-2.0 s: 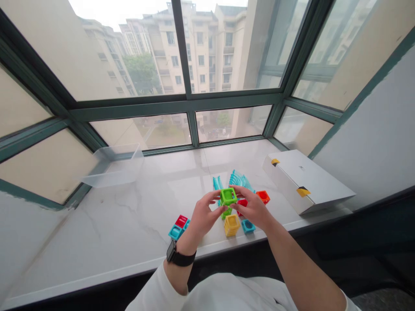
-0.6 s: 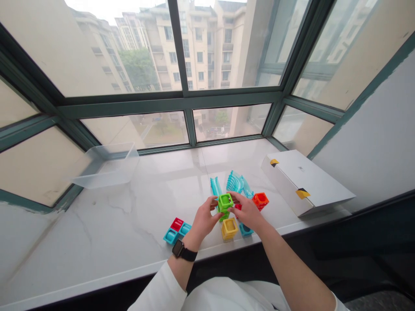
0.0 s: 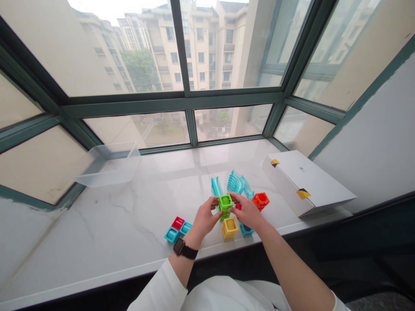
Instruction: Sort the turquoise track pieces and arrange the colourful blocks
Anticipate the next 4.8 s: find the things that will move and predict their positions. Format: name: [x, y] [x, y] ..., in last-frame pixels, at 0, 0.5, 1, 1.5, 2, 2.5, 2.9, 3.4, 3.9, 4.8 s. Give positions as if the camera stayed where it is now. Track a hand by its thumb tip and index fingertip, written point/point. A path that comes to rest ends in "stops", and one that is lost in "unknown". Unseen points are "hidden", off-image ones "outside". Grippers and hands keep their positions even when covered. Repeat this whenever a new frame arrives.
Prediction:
yellow cube block: hidden hidden hidden hidden [194, 237] [194, 237] [194, 234] [199, 236] [227, 220] [228, 223]
left hand: [224, 213]/[222, 200] [224, 213]/[222, 203] [224, 213]/[223, 203] [224, 213]/[223, 203] [198, 205]/[197, 203] [164, 226]/[166, 223] [188, 220]/[184, 213] [189, 220]/[187, 222] [190, 219]/[189, 222] [203, 226]/[205, 214]
right hand: [230, 209]/[226, 195] [230, 209]/[226, 195] [230, 211]/[225, 197] [230, 211]/[225, 198] [231, 211]/[226, 197] [231, 217]/[227, 207] [195, 242]/[193, 222] [200, 244]/[196, 231] [232, 231]/[229, 209] [231, 234]/[230, 210]

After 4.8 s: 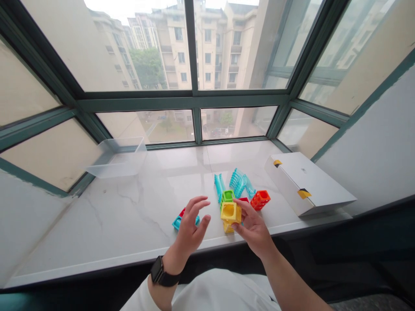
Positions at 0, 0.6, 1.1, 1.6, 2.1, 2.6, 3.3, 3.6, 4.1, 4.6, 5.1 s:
yellow cube block: [231, 213] [224, 213] [223, 222] [247, 212] [237, 215] [236, 212] [237, 212] [237, 212] [225, 217] stops
left hand: [207, 215]/[210, 204] [216, 216]/[219, 218] [222, 217]/[219, 214] [230, 228]/[227, 212] [230, 225]/[228, 209] [230, 225]/[227, 208] [230, 225]/[228, 210] [226, 224]/[224, 211] [175, 213]/[177, 210] [189, 207]/[188, 210] [192, 209]/[191, 215]
right hand: [233, 223]/[233, 201] [231, 224]/[231, 204] [229, 228]/[227, 214] [248, 220]/[245, 208] [239, 220]/[235, 208] [239, 220]/[234, 208] [238, 222]/[235, 210] [238, 222]/[234, 210] [256, 223]/[253, 210] [192, 229]/[192, 212] [199, 231]/[196, 218]

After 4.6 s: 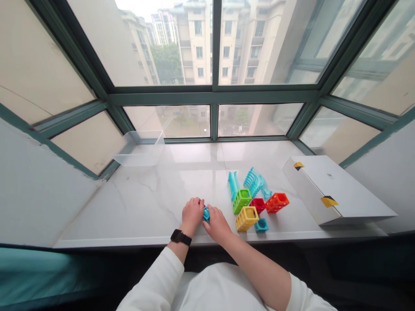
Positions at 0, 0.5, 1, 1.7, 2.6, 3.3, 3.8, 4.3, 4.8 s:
turquoise cube block: [206, 213] [210, 217] [221, 219] [230, 220] [232, 217] [230, 217] [232, 216] [256, 218] [284, 225]
left hand: [202, 200]/[201, 203] [206, 202]/[204, 208] [205, 203]/[204, 205] [221, 221]/[222, 208] [224, 218]/[228, 205] [222, 217]/[228, 208] [222, 216]/[221, 201] [249, 228]/[249, 209] [274, 232]/[276, 217]
right hand: [205, 222]/[205, 205] [211, 224]/[209, 212] [222, 228]/[222, 211] [228, 228]/[233, 213] [229, 227]/[235, 209] [226, 228]/[232, 208] [230, 227]/[235, 207] [258, 225]/[259, 204] [282, 231]/[278, 216]

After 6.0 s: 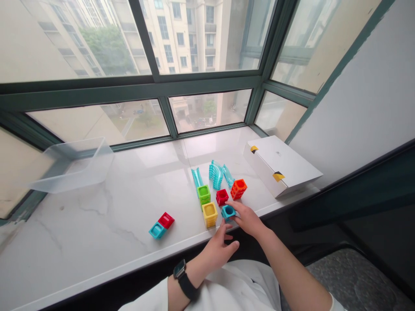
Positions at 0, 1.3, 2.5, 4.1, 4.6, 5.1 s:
red cube block: [166, 220] [166, 220] [166, 220] [172, 228] [175, 226] [174, 225]
turquoise cube block: [157, 231] [157, 231] [157, 231] [160, 238] [130, 249] [130, 249]
left hand: [238, 243]/[229, 219] [242, 253]/[239, 232] [154, 224]/[154, 220] [174, 230]/[176, 218] [171, 229]/[176, 216] [169, 235]/[173, 220]
right hand: [234, 217]/[224, 203] [234, 216]/[224, 201] [242, 211]/[236, 197] [175, 237]/[174, 223] [177, 232]/[179, 218] [174, 235]/[179, 219]

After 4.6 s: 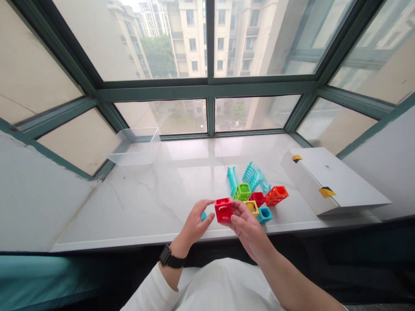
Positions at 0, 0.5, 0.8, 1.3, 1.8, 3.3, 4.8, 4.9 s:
red cube block: [224, 210] [222, 210] [221, 211] [217, 220] [217, 227] [263, 183] [263, 191] [263, 191]
left hand: [214, 213]/[216, 204] [221, 216]/[220, 205] [221, 215]/[220, 204] [218, 219]/[216, 207] [224, 226]/[217, 216] [260, 190]/[261, 178] [262, 193]/[258, 190] [262, 194]/[257, 191]
right hand: [231, 214]/[228, 205] [228, 217]/[228, 205] [225, 222]/[226, 208] [220, 233]/[222, 216] [222, 236]/[221, 212] [278, 210]/[272, 201] [255, 209]/[252, 200] [255, 209]/[252, 200]

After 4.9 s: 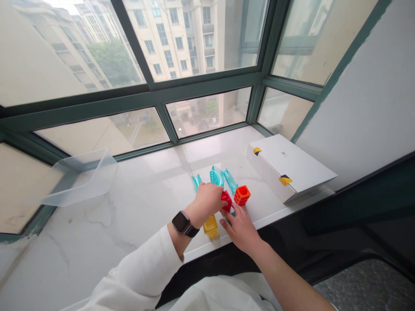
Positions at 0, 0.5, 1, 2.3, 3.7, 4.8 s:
turquoise cube block: [167, 241] [167, 241] [167, 241] [167, 241] [163, 245] [170, 251]
left hand: [224, 202]/[220, 199] [224, 203]/[220, 200] [225, 204]/[220, 200] [196, 188]/[197, 189] [162, 246]/[165, 236] [177, 249]/[174, 248]
right hand: [222, 219]/[219, 208] [221, 220]/[219, 207] [220, 220]/[218, 208] [221, 219]/[220, 207] [179, 259]/[167, 245] [169, 266]/[164, 259]

